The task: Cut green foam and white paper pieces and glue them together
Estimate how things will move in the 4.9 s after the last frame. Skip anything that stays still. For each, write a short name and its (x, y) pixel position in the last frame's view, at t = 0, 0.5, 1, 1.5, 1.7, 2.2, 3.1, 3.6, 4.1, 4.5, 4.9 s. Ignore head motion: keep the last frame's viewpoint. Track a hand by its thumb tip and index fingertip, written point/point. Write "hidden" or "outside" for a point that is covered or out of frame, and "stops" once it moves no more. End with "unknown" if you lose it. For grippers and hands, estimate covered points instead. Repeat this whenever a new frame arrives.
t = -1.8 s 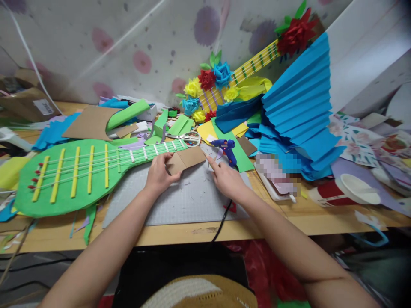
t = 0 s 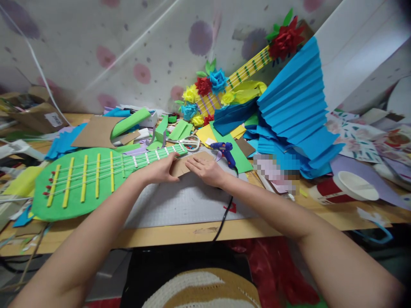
brown cardboard strip: (190, 163) (189, 163) (198, 160) (191, 157) (191, 158) (190, 161) (191, 163) (188, 160) stops
yellow and black utility knife: hidden hidden (215, 166) (220, 162) (219, 163) (221, 166) (191, 164) (185, 167) (185, 167) (182, 166) (192, 174)
left hand: (179, 181)/(181, 158) (186, 180)/(179, 156) (197, 177)/(186, 156) (183, 171)/(176, 158) (187, 167)/(178, 159) (188, 173)/(181, 163) (183, 174)/(177, 164) (182, 173)/(178, 168) stops
right hand: (198, 170)/(186, 165) (199, 170)/(195, 157) (215, 173)/(218, 171) (220, 167)/(223, 165) (220, 168)/(222, 167) (219, 172)/(216, 169) (193, 169)/(189, 153) (188, 171)/(184, 159) (189, 173)/(184, 160) (187, 171)/(182, 162) (201, 179)/(191, 170)

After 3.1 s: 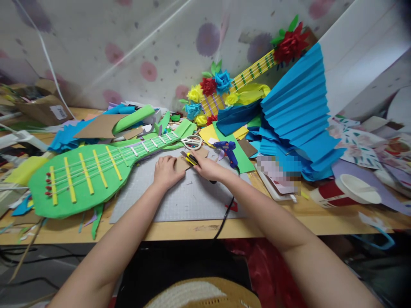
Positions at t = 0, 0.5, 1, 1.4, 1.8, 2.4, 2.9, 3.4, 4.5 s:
small brown cardboard square: hidden hidden hidden hidden hidden (170, 157) (191, 156) (191, 156) (180, 155)
yellow and black utility knife: (193, 161) (187, 163) (187, 164) (184, 162) (194, 171) (206, 164) (221, 170) stops
green-covered angular cardboard piece: (164, 123) (164, 123) (164, 123) (164, 123) (164, 123) (164, 123) (164, 123) (159, 116) (175, 159)
left hand: (184, 171)/(179, 161) (184, 170)/(180, 165) (184, 170)/(179, 165) (183, 169)/(179, 165) (184, 170)/(179, 166) (176, 161)/(167, 147) (177, 144)/(168, 131) (162, 126)/(147, 112) (182, 169)/(167, 143)
right hand: (195, 166)/(192, 150) (190, 168)/(186, 156) (191, 170)/(186, 157) (189, 168)/(184, 159) (203, 176)/(193, 166) (209, 168)/(204, 157) (195, 155)/(193, 151) (195, 155)/(195, 153) (186, 148)/(189, 149)

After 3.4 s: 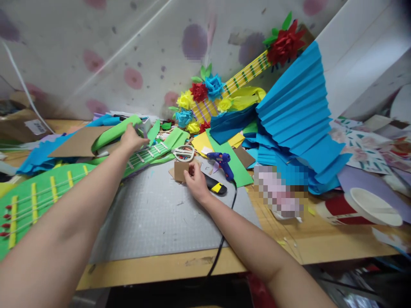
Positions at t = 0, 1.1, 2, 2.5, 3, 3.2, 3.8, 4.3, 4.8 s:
small brown cardboard square: (181, 171) (169, 171) (167, 175) (167, 174) (170, 173) stops
green-covered angular cardboard piece: (144, 129) (165, 178) (164, 180) (164, 180) (165, 179) (164, 179) (165, 178) (168, 162) (168, 161)
left hand: (150, 138)/(133, 123) (172, 186)/(154, 158) (174, 186)/(157, 159) (174, 187)/(159, 161) (174, 186)/(159, 161) (174, 187)/(159, 160) (175, 185)/(159, 159) (175, 178)/(162, 156) (177, 179)/(165, 157)
right hand: (186, 171)/(186, 167) (174, 163)/(178, 165) (173, 170)/(176, 169) (173, 170)/(178, 170) (175, 168)/(178, 164) (175, 168)/(178, 164) (174, 169)/(177, 162) (175, 170)/(177, 163) (182, 161)/(179, 159)

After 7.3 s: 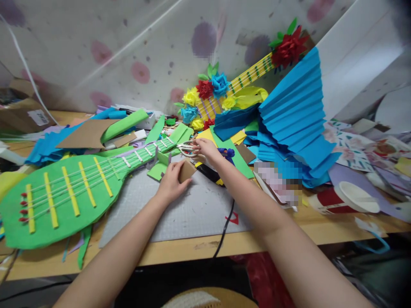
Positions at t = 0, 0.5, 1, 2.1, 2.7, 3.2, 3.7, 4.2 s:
small brown cardboard square: (187, 171) (172, 168) (176, 170) (169, 172) hidden hidden (177, 173) hidden
creased green paper sheet: (182, 134) (178, 134) (178, 132) (174, 161) (175, 157) (178, 157) (181, 157) (181, 163)
left hand: (191, 180)/(187, 162) (175, 174)/(170, 159) (181, 178)/(172, 160) (178, 171)/(176, 165) (176, 168)/(175, 158) (180, 167)/(181, 159) (187, 179)/(180, 167) (166, 163)/(169, 155)
right hand: (195, 140)/(192, 143) (184, 133)/(183, 130) (178, 127)/(175, 126) (190, 166)/(189, 160) (187, 168)/(184, 163) (189, 166)/(199, 161) (191, 163)/(198, 163) (196, 164)/(198, 164)

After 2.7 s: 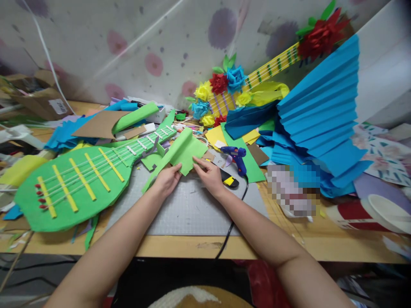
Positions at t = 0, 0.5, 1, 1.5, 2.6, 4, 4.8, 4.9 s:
small brown cardboard square: hidden hidden (184, 168) hidden (182, 150) (190, 162) stops
creased green paper sheet: (183, 152) (185, 152) (189, 152) (188, 159) (183, 153) stops
blue hot glue gun: (236, 155) (236, 155) (236, 155) (236, 155) (225, 154) (210, 165) (208, 160) (208, 160)
left hand: (183, 163)/(182, 153) (187, 163)/(189, 154) (194, 175)/(187, 163) (173, 157)/(176, 149) (189, 157)/(180, 151) (191, 171)/(187, 155) stops
right hand: (194, 165)/(192, 159) (196, 162)/(207, 158) (199, 159)/(206, 160) (204, 161)/(206, 161) (218, 155)/(216, 155) (206, 172)/(206, 169) (203, 166)/(205, 163) (203, 166)/(206, 164)

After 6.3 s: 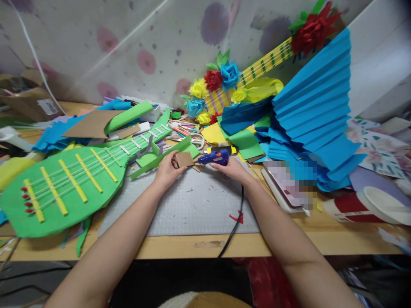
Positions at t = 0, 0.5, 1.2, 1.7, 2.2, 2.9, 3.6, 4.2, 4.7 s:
small brown cardboard square: (184, 159) (184, 159) (184, 160) (186, 161) (187, 161) (181, 152) (177, 150) (179, 148) (181, 152)
blue hot glue gun: (216, 157) (208, 160) (208, 158) (213, 155) (207, 158) (231, 155) (240, 162) stops
left hand: (187, 167)/(180, 151) (187, 168)/(180, 151) (186, 168)/(182, 151) (187, 169)/(183, 153) (187, 169)/(184, 152) (184, 160)/(176, 146) (180, 158)/(170, 145) (182, 157)/(170, 145) (186, 161)/(171, 151)
right hand: (210, 165)/(212, 163) (204, 167)/(204, 163) (203, 164)/(207, 169) (207, 161)/(209, 164) (202, 164)/(203, 164) (224, 162)/(226, 164) (233, 155)/(239, 147) (186, 153)/(186, 154) (187, 156)/(187, 157)

